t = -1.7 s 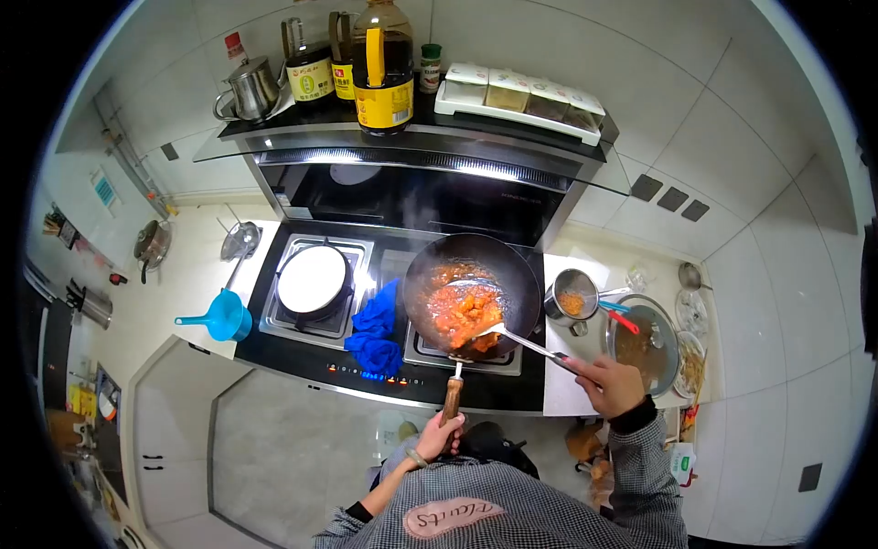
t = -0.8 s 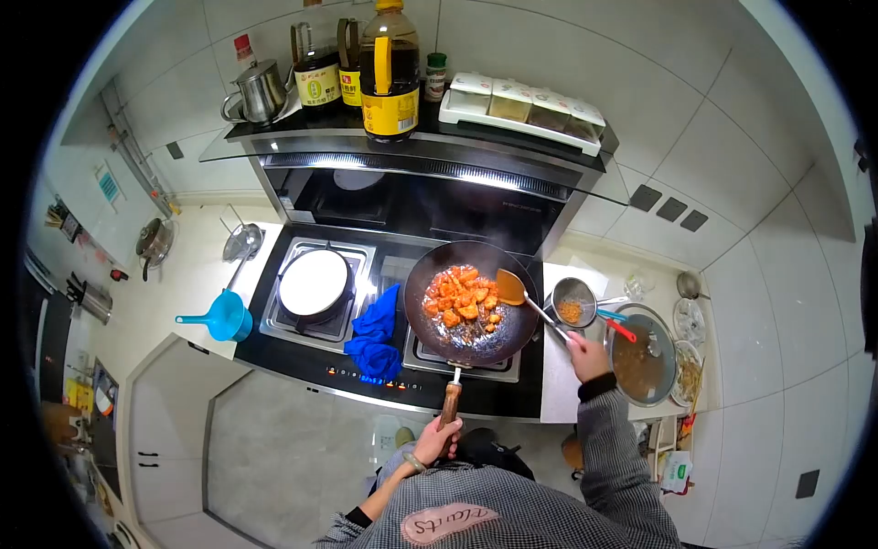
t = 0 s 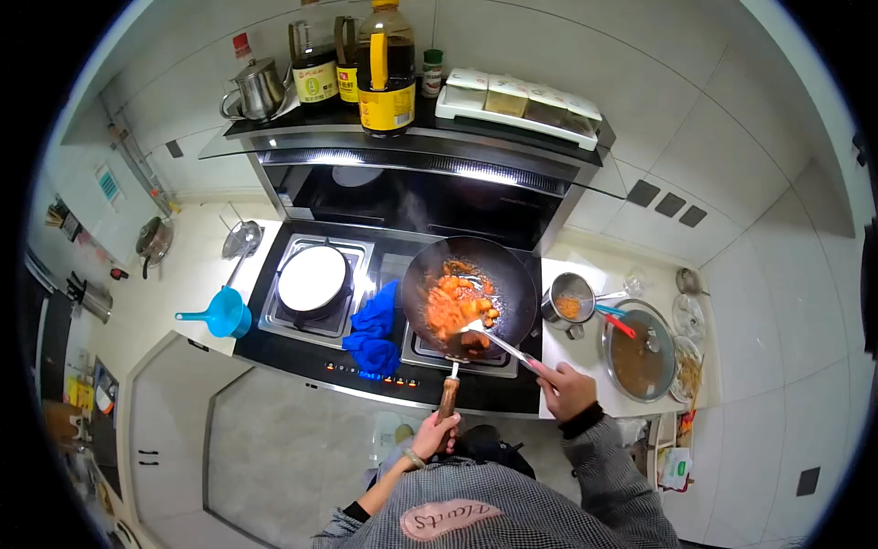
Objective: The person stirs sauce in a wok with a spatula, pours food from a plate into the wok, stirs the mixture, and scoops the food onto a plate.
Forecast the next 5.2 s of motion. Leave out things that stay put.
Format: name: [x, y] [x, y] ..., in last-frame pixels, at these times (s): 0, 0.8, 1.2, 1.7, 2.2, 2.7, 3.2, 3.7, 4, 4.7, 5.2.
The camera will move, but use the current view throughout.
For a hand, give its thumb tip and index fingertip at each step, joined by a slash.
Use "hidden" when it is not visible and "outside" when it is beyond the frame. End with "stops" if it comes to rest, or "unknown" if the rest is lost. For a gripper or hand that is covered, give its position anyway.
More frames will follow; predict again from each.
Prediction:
metal spatula with red handle: [502, 343] [525, 289] [506, 326] [534, 337] [538, 292] [500, 334] [529, 343] [537, 294] [492, 316] [504, 315] [487, 304]
right hand: [545, 380]/[538, 361] [552, 305]/[552, 307] [536, 335]/[527, 324] [575, 368]/[567, 350] [562, 319]/[561, 312] [553, 355]/[546, 341] [572, 372]/[566, 356] [565, 322]/[563, 316] [533, 338]/[525, 333] [532, 354]/[531, 336] [515, 345]/[512, 327]

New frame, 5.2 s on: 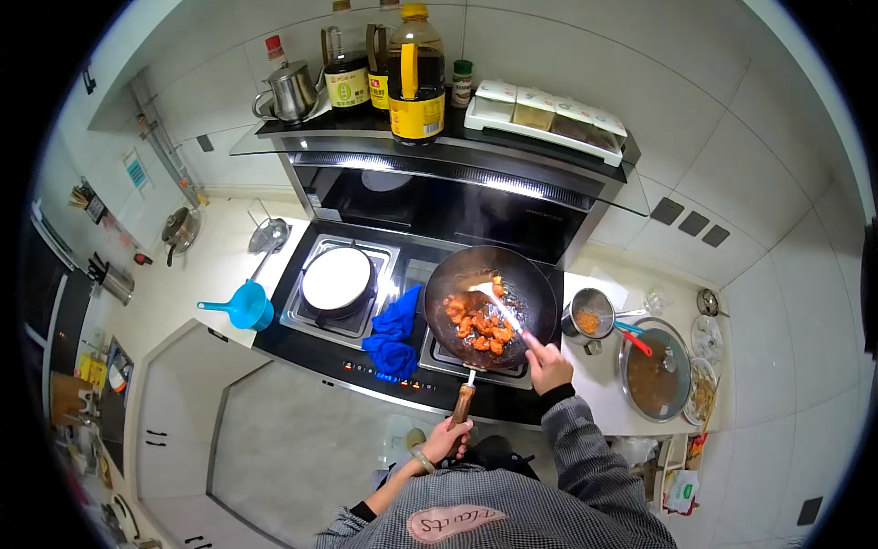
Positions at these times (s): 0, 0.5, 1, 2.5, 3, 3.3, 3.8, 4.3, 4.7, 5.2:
metal spatula with red handle: [508, 314] [515, 327] [511, 348] stops
white plate with floral rim: [336, 279] [336, 279] [336, 279] [336, 279] [336, 276] [337, 274] [598, 396] [581, 399] [584, 383] [584, 383]
steel mug with strainer inside: [589, 316] [589, 316] [589, 316] [618, 276] stops
left hand: [471, 424]/[467, 429] [471, 423]/[469, 425] [470, 424]/[470, 425] [468, 422]/[470, 425] [335, 302]/[348, 307] [337, 305]/[346, 304] [551, 432]/[549, 438] [557, 427]/[563, 429] [566, 420]/[567, 428] [444, 421]/[442, 415]
right hand: [532, 356]/[530, 338] [542, 374]/[540, 355] [591, 365]/[598, 361] [620, 306]/[622, 304] [616, 366]/[617, 357] [605, 433]/[602, 429] [626, 441]/[621, 438] [652, 454]/[648, 451] [635, 436]/[628, 434] [529, 406]/[547, 385]

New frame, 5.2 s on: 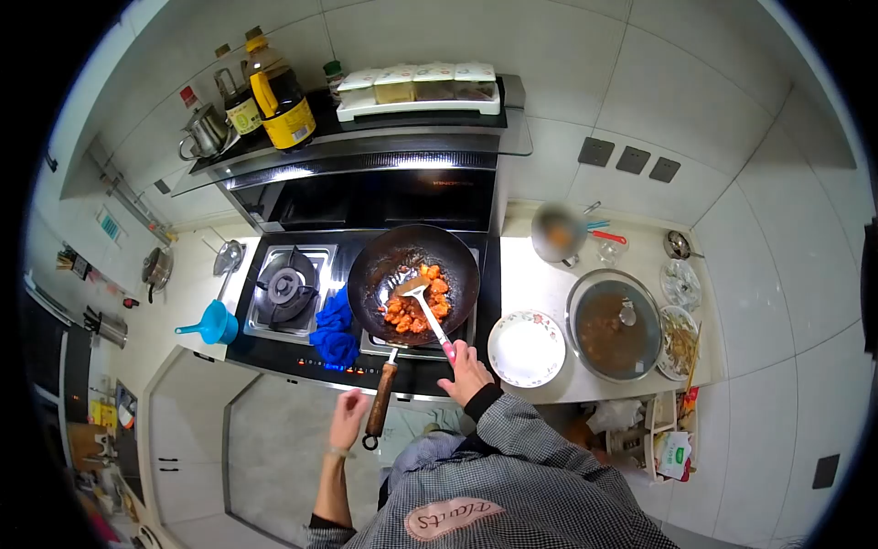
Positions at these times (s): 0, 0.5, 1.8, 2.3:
black wok with wooden handle: [413, 285] [410, 291] [427, 332] [432, 326]
metal spatula with red handle: [432, 320] [495, 294] [479, 372] [546, 361]
left hand: [363, 399]/[366, 395] [404, 412]/[398, 406] [425, 470]/[420, 463] [439, 456]/[434, 449]
right hand: [444, 379]/[460, 355] [520, 326]/[519, 312] [540, 393]/[524, 388] [608, 396]/[589, 388]

